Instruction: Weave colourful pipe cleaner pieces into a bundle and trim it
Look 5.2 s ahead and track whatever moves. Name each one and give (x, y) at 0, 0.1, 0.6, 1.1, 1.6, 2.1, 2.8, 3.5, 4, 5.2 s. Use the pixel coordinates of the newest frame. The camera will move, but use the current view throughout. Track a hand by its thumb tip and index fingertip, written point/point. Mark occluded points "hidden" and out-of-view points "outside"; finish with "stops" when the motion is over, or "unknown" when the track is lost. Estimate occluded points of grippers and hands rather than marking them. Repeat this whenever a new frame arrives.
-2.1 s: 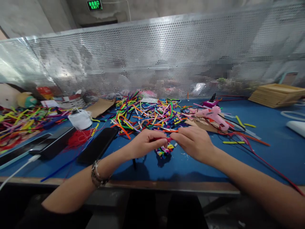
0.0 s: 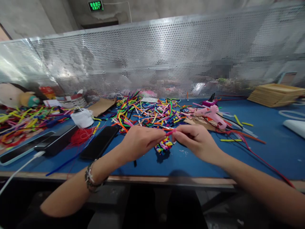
pink pipe cleaner: (169, 134) (172, 137) (170, 136) (167, 132) (166, 139) (170, 140) (168, 138) (170, 138) (174, 140) (171, 136)
left hand: (166, 138)/(163, 141) (168, 140)/(164, 142) (168, 141)/(164, 151) (162, 132)/(160, 134) (162, 139)/(159, 144) (167, 146)/(162, 148) (162, 139)/(161, 138) (167, 139)/(162, 137) (171, 143)/(166, 147) (168, 134)/(163, 138)
right hand: (172, 133)/(177, 145) (176, 130)/(185, 144) (179, 135)/(173, 134) (172, 135)/(174, 147) (172, 145)/(173, 146) (175, 136)/(175, 141) (174, 140)/(175, 152) (174, 148)/(179, 151) (182, 141)/(177, 140) (177, 145)/(178, 153)

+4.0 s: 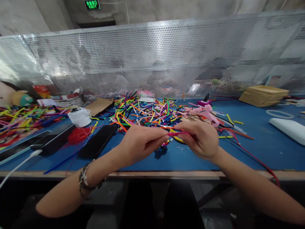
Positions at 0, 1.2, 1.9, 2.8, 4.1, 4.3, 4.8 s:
pink pipe cleaner: (171, 134) (168, 131) (171, 142) (168, 138) (158, 140) (161, 152) (160, 146)
left hand: (168, 137)/(164, 142) (165, 128)/(161, 133) (163, 141)/(164, 138) (164, 142)/(157, 148) (159, 145)/(153, 158) (158, 152)/(153, 156) (162, 150)/(156, 163)
right hand: (178, 134)/(173, 134) (174, 138)/(175, 146) (179, 134)/(192, 156) (173, 140)/(175, 150) (164, 143)/(163, 151) (162, 154)/(168, 166) (166, 151)/(164, 151)

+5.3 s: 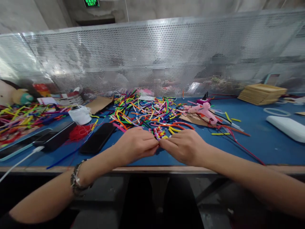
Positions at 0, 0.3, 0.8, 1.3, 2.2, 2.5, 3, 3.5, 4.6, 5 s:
pink pipe cleaner: (159, 143) (161, 145) (158, 159) (160, 146) (153, 131) (144, 124) (115, 89) (127, 95) stops
orange pipe cleaner: (122, 125) (122, 125) (122, 125) (122, 125) (122, 125) (122, 125) (122, 125) (122, 125) (124, 122) (113, 85)
left hand: (159, 143)/(152, 150) (157, 147)/(159, 142) (166, 158)/(160, 174) (161, 149)/(153, 153) (125, 132)/(121, 139) (113, 124)/(111, 133) (104, 103)/(107, 107) (127, 104)/(125, 103) (128, 123)/(131, 124) (121, 88)/(122, 86)
right hand: (165, 143)/(166, 148) (162, 145)/(168, 156) (165, 160)/(163, 153) (166, 149)/(167, 153) (182, 129)/(180, 135) (176, 123)/(178, 130) (174, 124)/(177, 130) (172, 131)/(176, 138) stops

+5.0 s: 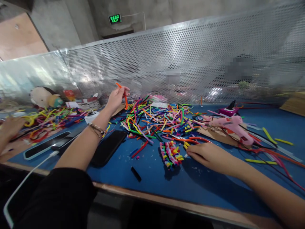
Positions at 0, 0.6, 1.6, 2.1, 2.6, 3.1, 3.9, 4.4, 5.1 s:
orange pipe cleaner: (125, 93) hidden (155, 123) (161, 152) (162, 157) (167, 176) (177, 188) (174, 182) (173, 170)
right hand: (189, 153)/(192, 161) (192, 150)/(196, 157) (189, 139)/(183, 127) (191, 150)/(183, 147) (176, 156)/(170, 154) (178, 177)/(171, 172) (181, 186)/(187, 200) (193, 194)/(178, 181) (173, 173)/(181, 188)

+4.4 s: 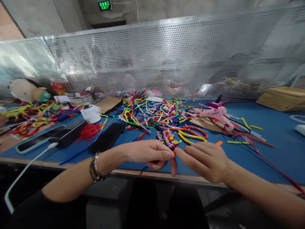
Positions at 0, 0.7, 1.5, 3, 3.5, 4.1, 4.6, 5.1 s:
orange pipe cleaner: (174, 153) (172, 147) (175, 148) (175, 146) (173, 151) (175, 150) (176, 151) (175, 165)
left hand: (176, 154)/(170, 176) (169, 151)/(165, 159) (167, 146)/(162, 148) (172, 150)/(166, 156) (171, 152)/(164, 163) (172, 152)/(167, 160) (170, 148)/(168, 148) (173, 162)/(168, 176)
right hand: (188, 159)/(176, 155) (171, 150)/(178, 161) (172, 147)/(173, 156) (181, 148)/(177, 150) (176, 154)/(176, 157) (178, 153)/(178, 157) (176, 151)/(177, 162) (186, 171)/(181, 165)

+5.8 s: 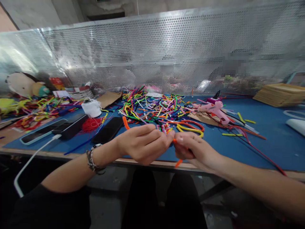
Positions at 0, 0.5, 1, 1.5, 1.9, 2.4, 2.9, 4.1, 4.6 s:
orange pipe cleaner: (174, 141) (169, 147) (172, 153) (173, 140) (170, 145) (169, 144) (164, 149) (172, 152) (173, 155)
left hand: (167, 145)/(171, 142) (171, 142)/(164, 168) (171, 158)/(161, 165) (173, 145)/(164, 155) (169, 148)/(163, 156) (170, 146)/(162, 155) (168, 153)/(157, 162) (169, 157)/(159, 166) (166, 154)/(161, 158)
right hand: (173, 139)/(184, 152) (180, 147)/(174, 145) (178, 151)/(187, 159) (180, 141)/(176, 143) (178, 145)/(181, 152) (175, 146)/(175, 147) (177, 156)/(170, 152) (181, 150)/(176, 149) (175, 158)/(193, 167)

